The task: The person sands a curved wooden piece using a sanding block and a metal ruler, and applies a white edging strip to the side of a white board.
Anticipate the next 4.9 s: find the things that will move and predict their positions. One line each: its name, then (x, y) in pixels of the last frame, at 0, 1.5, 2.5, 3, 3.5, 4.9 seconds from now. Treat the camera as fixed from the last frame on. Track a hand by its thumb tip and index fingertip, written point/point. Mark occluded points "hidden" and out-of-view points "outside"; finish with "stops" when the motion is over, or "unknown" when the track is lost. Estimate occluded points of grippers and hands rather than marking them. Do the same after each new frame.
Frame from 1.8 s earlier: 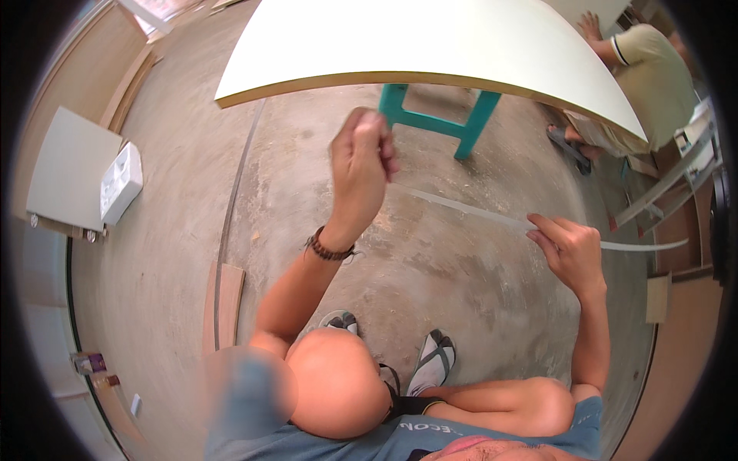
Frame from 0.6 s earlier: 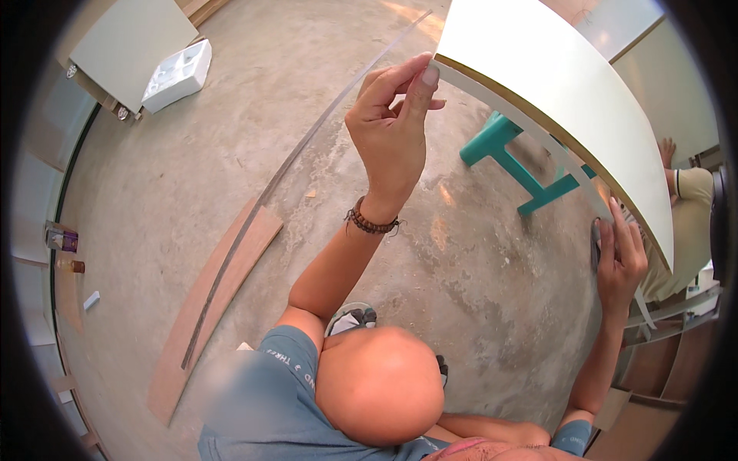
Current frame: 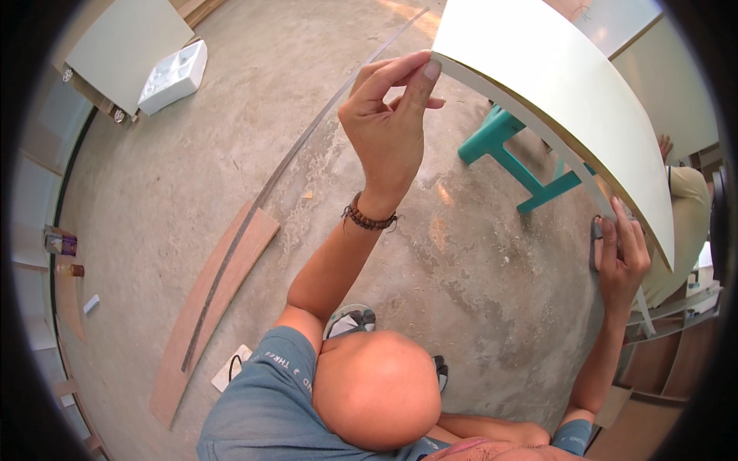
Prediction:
white edging strip: (562, 148) (568, 140) (586, 158) (580, 151) (586, 159) (605, 175)
left hand: (431, 66)/(425, 52) (442, 67)/(426, 60) (455, 86)/(470, 71) (443, 77)/(466, 69) (499, 119)/(527, 106) (579, 166)/(599, 164)
right hand: (609, 221)/(615, 196) (617, 208)/(620, 188) (614, 207)/(618, 192) (611, 202)/(615, 190) (610, 199)/(613, 194) (631, 209)/(632, 223)

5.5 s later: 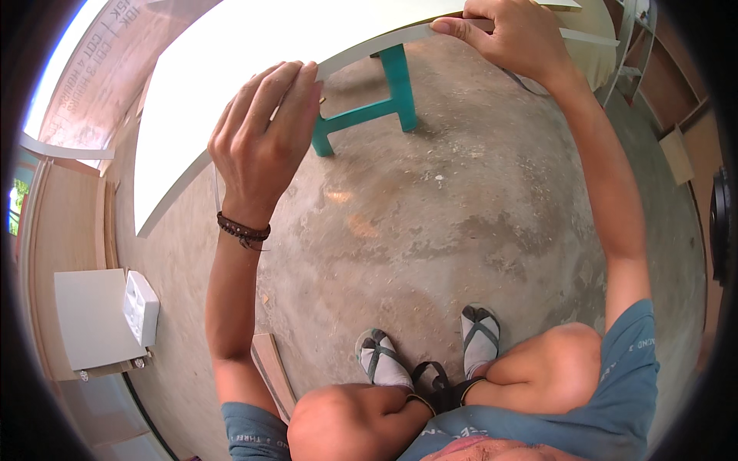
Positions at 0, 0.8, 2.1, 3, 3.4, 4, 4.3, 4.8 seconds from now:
white edging strip: (352, 54) (402, 29) (454, 11) (417, 23) (417, 25) (420, 23) (404, 27) (411, 24)
left hand: (317, 86)/(318, 64) (388, 52)/(393, 34) (471, 24)/(470, 10) (506, 14)/(505, 5) (508, 14)/(508, 7) (494, 8)/(519, 2) (500, 9)/(520, 2) (502, 7)/outside
right hand: (435, 28)/(477, 30) (478, 17)/(510, 21) (526, 9)/(549, 16) (545, 13)/outside (548, 14)/(548, 3) (551, 16)/(558, 6) (572, 10)/(573, 8) (568, 0)/(568, 5)

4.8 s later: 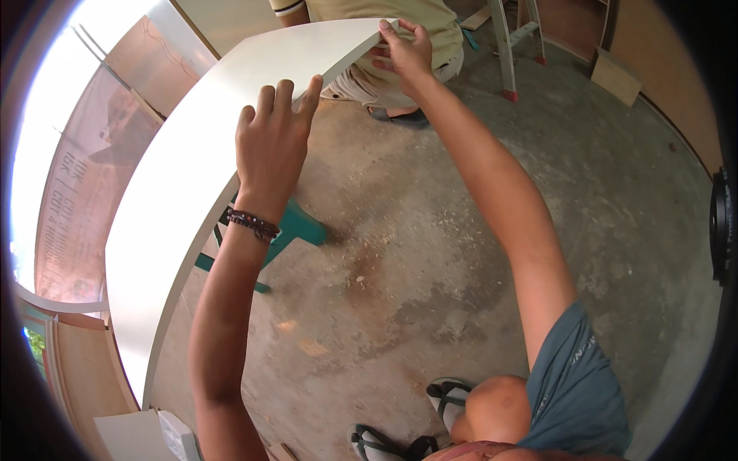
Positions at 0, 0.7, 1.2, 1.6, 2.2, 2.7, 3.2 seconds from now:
white edging strip: (229, 191) (230, 193) (241, 178) (215, 219) (236, 186) (240, 177) (202, 240)
left hand: (291, 113)/(312, 78) (296, 113)/(291, 96) (231, 205)/(220, 182) (211, 242)/(199, 221) (228, 217)/(223, 194) (227, 217)/(234, 191) (201, 268)/(192, 252)
right hand: (381, 23)/(394, 24) (337, 81)/(347, 53) (305, 137)/(293, 106) (288, 143)/(272, 124) (283, 132)/(278, 118) (267, 145)/(267, 131) (243, 195)/(228, 184)

